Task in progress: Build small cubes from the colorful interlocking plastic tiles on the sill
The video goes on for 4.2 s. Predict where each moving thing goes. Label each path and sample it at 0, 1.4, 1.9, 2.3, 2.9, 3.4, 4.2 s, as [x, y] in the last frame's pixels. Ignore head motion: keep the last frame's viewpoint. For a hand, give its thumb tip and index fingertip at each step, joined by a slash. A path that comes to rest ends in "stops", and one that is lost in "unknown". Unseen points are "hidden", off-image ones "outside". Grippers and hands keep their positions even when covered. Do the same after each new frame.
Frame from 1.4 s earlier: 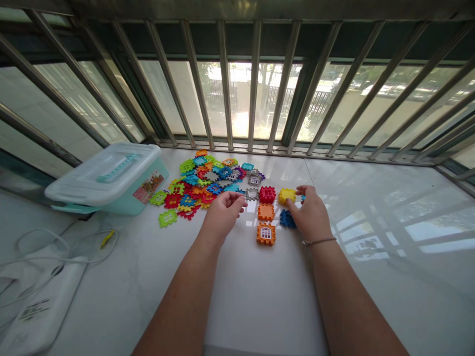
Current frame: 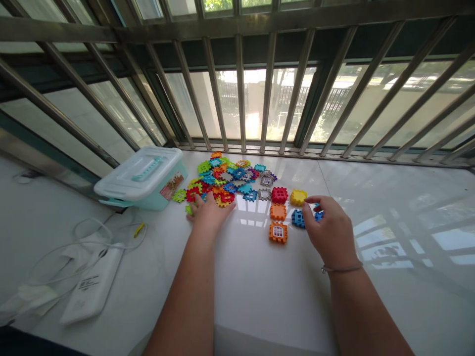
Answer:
pile of colorful tiles: [219, 183] [227, 182] [227, 182] [227, 181] [227, 184] [231, 188] [220, 191]
left hand: [234, 201]/[210, 193] [228, 202]/[216, 199] [248, 211]/[241, 192] [242, 207]/[240, 200] [244, 175]/[235, 174] [240, 162]/[227, 159] [277, 179]/[276, 169]
right hand: [307, 203]/[307, 201] [294, 208]/[292, 207] [293, 208]/[290, 208] [291, 209]/[289, 209] [286, 211]/[284, 211] [285, 213]/[281, 212] [298, 205]/[295, 204]

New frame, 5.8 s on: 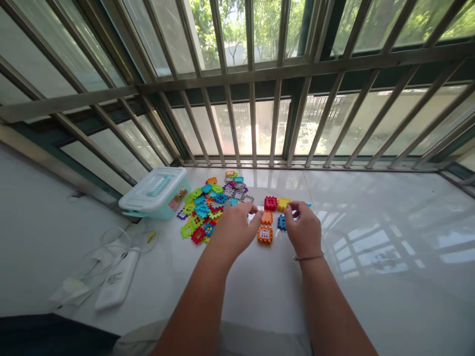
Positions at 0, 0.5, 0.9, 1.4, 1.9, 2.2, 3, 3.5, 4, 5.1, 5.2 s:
dark blue square tile: hidden [237, 211] [238, 210] [244, 207] [259, 210] [262, 212] [282, 208] [306, 221] stops
left hand: [260, 211]/[258, 216] [237, 215]/[233, 210] [239, 217]/[236, 210] [250, 209]/[246, 207] [258, 208]/[255, 210] [263, 210]/[260, 210] [261, 207]/[257, 207] [257, 206]/[254, 208] [258, 207]/[255, 210] [259, 211]/[257, 214] [259, 212]/[257, 215]
right hand: [288, 206]/[288, 207] [301, 203]/[301, 204] [316, 200]/[317, 202] [296, 202]/[297, 205] [265, 218]/[268, 207] [263, 219]/[263, 208] [282, 217]/[285, 201] [304, 226]/[308, 209] [302, 223]/[307, 207] [306, 227]/[306, 212] [306, 227]/[306, 212]

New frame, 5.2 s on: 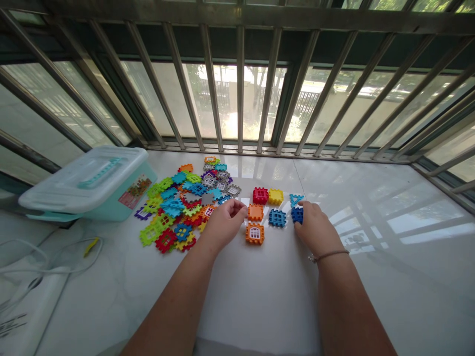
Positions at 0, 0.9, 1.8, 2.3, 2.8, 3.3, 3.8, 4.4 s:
orange tile with white window: [209, 211] [212, 210] [238, 208] [245, 211] [247, 208] [247, 208] [248, 207] [246, 212]
left hand: [248, 208]/[245, 211] [215, 216]/[209, 207] [250, 207]/[243, 208] [254, 208]/[245, 212] [255, 208]/[245, 209] [257, 209]/[250, 206] [254, 207]/[244, 205] [250, 211]/[243, 208]
right hand: [300, 221]/[299, 205] [272, 210]/[269, 201] [251, 220]/[247, 211] [248, 222]/[248, 210] [249, 219]/[251, 203] [254, 218]/[249, 205] [257, 214]/[253, 205] [254, 218]/[247, 211]

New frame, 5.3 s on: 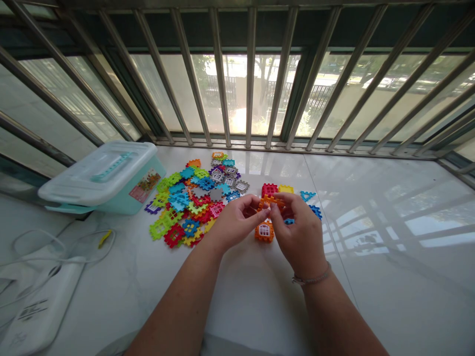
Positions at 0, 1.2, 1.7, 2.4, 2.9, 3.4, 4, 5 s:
left hand: [273, 211]/[269, 210] [273, 213]/[267, 210] [271, 209]/[264, 198] [272, 212]/[266, 201] [271, 213]/[263, 203] [268, 205]/[261, 208] [272, 214]/[263, 211] [265, 209]/[258, 213]
right hand: [274, 206]/[275, 197] [272, 207]/[272, 200] [270, 207]/[271, 201] [270, 209]/[270, 202] [270, 209]/[270, 200] [271, 205]/[272, 195] [279, 203]/[274, 198] [259, 221]/[258, 198]

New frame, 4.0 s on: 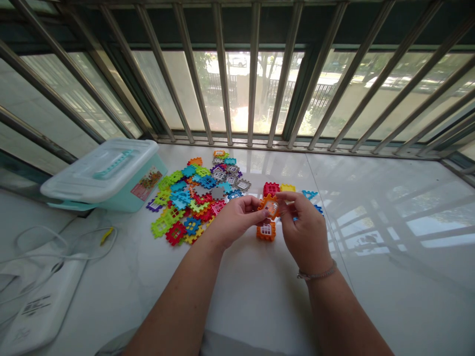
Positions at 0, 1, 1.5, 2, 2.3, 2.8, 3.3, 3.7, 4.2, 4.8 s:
orange tile with white window: [269, 207] [266, 211] [266, 224] [266, 226] [266, 227] [265, 229] [265, 231] [265, 233] [265, 233] [268, 231]
left hand: [275, 213]/[265, 210] [268, 208]/[260, 212] [267, 221]/[262, 213] [264, 225]/[259, 218] [261, 225]/[258, 219] [261, 227]/[259, 221] [264, 229]/[262, 230] [264, 231]/[258, 233] [266, 231]/[259, 233] [267, 228]/[262, 233]
right hand: [282, 202]/[277, 197] [261, 220]/[261, 197] [264, 233]/[259, 211] [266, 236]/[259, 217] [265, 237]/[258, 218] [265, 239]/[257, 219] [265, 240]/[258, 221] stops

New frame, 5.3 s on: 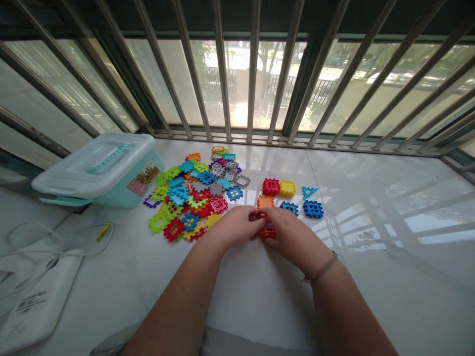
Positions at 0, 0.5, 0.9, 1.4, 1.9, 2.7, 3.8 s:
yellow square tile: [212, 220] [212, 220] [212, 220] [212, 220] [212, 220] hidden [240, 205]
left hand: [267, 224]/[263, 227] [265, 218]/[259, 222] [238, 199]/[229, 200] [216, 213]/[183, 201] [212, 217]/[194, 199] [231, 222]/[231, 206] [238, 198]/[238, 195]
right hand: [269, 237]/[258, 217] [269, 237]/[258, 216] [269, 238]/[259, 215] [267, 238]/[259, 214] [267, 238]/[260, 215] [267, 237]/[259, 215] [257, 230]/[259, 207]

